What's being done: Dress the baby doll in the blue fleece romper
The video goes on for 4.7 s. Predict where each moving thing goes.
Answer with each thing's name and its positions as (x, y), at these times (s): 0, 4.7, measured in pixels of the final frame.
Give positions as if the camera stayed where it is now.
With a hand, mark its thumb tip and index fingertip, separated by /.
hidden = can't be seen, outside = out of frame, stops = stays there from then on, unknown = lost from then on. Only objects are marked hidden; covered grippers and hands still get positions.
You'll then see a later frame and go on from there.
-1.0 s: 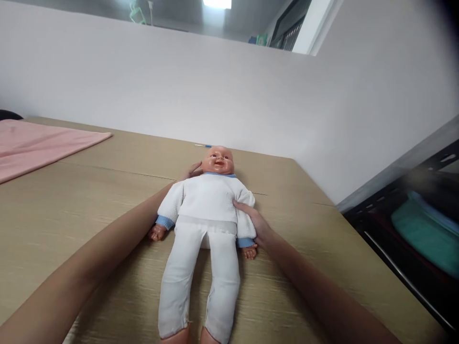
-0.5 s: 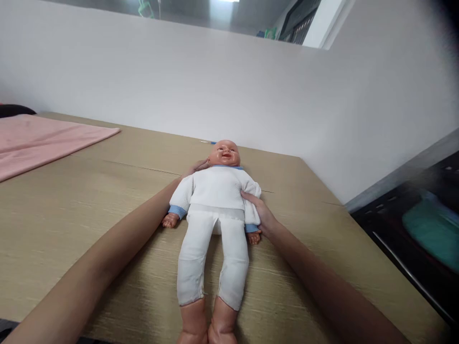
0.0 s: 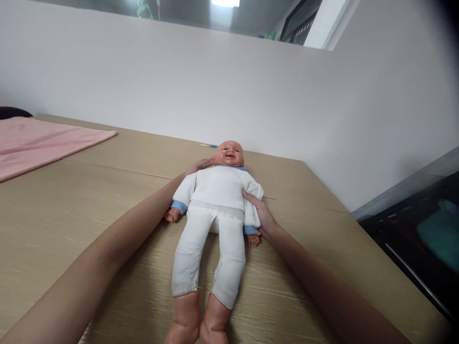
right hand: (240, 191)/(235, 188) (245, 196)/(245, 194)

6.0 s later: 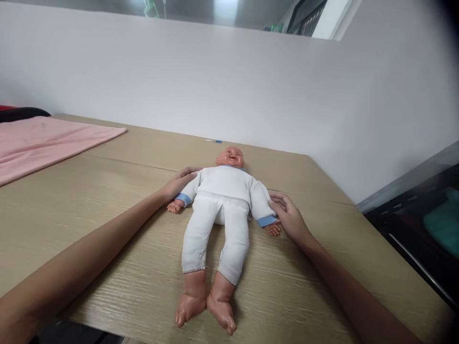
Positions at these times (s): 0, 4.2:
right hand: (268, 200)/(269, 196) outside

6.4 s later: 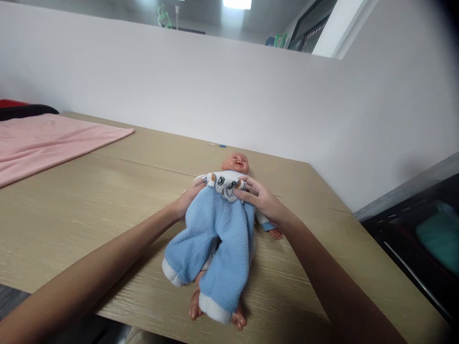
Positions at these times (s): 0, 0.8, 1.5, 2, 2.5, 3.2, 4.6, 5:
blue fleece romper: (217, 234) (212, 232) (227, 230) (221, 232) (226, 225) (229, 211) (230, 217) (223, 238)
right hand: (232, 191)/(231, 185) (217, 238)/(216, 223) (230, 199)/(221, 186) (235, 217)/(221, 197) (231, 213)/(217, 201) (240, 198)/(232, 198) (231, 216)/(218, 189) (215, 231)/(206, 220)

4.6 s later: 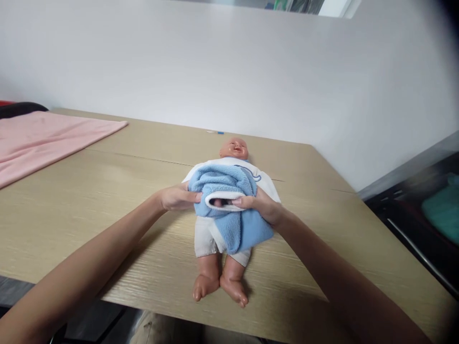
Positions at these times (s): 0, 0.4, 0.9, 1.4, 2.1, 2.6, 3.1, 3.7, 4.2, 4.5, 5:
blue fleece romper: (229, 204) (223, 224) (227, 227) (231, 210) (229, 230) (235, 249) (243, 259) (237, 263) (238, 263) (241, 246) (244, 230)
left hand: (205, 198)/(206, 208) (195, 235)/(217, 209) (218, 223)/(220, 207) (225, 206)/(226, 195) (219, 208)/(212, 205) (220, 236)/(228, 219) (226, 250)/(236, 234) (222, 247)/(216, 241) (224, 259)/(232, 242) (223, 249)/(237, 217) (218, 231)/(227, 219)
right hand: (230, 202)/(217, 176) (215, 218)/(205, 208) (221, 217)/(218, 196) (227, 202)/(224, 186) (223, 207)/(217, 197) (232, 230)/(232, 232) (243, 241)/(242, 245) (235, 244)/(234, 245) (237, 244)/(229, 225) (241, 240)/(238, 230) (244, 233)/(243, 214)

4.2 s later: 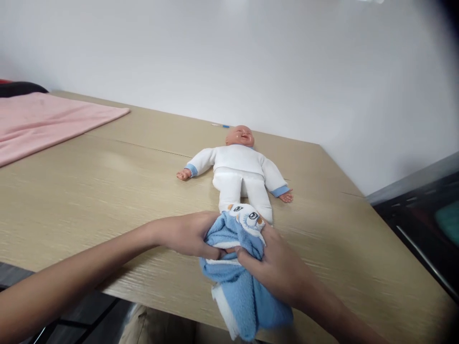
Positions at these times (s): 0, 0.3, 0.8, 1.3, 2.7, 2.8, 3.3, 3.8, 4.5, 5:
blue fleece romper: (240, 263) (244, 245) (248, 229) (247, 229) (243, 218) (244, 218) (246, 223) (249, 229) (254, 233) (256, 234)
left hand: (225, 258)/(233, 239) (224, 247)/(240, 214) (220, 228)/(230, 216) (223, 235)/(234, 215) (217, 208)/(213, 203) (218, 207)/(215, 200) (223, 211)/(219, 198) (221, 203)/(219, 204) (259, 201)/(256, 193) (277, 201)/(273, 202)
right hand: (239, 243)/(231, 222) (244, 239)/(242, 228) (248, 232)/(247, 212) (249, 220)/(246, 208) (242, 214)/(241, 202) (241, 212)/(240, 205) (250, 211)/(246, 204) (266, 221)/(260, 211) (278, 220)/(291, 221) (277, 224)/(283, 225)

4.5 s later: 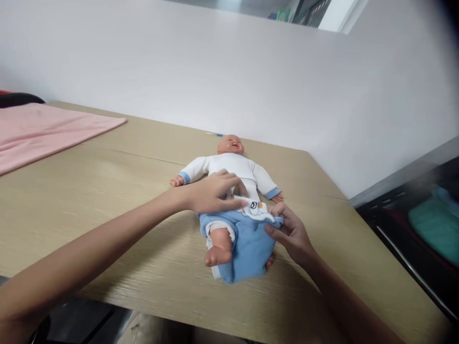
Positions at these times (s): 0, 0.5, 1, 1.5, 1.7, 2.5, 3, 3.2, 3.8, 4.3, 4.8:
blue fleece romper: (243, 236) (245, 236) (245, 238) (256, 239) (251, 237) (256, 240) (253, 232) (253, 232) (248, 231) (249, 222) (247, 223)
left hand: (247, 205)/(245, 198) (262, 205)/(260, 206) (262, 217)/(264, 214) (261, 237)/(249, 231) (266, 222)/(263, 223) (269, 222)/(259, 226) (256, 223)/(258, 221) (235, 236)/(258, 221) (251, 227)/(253, 221) (249, 214)/(261, 214) (246, 219)/(257, 217)
right hand: (264, 223)/(277, 224) (264, 226)/(270, 227) (262, 227)/(262, 228) (284, 215)/(276, 221) (268, 232)/(262, 227) (273, 223)/(263, 225) (278, 215)/(261, 216) (275, 210)/(264, 220) (273, 237)/(251, 232) (278, 221)/(257, 225) (276, 221)/(270, 240)

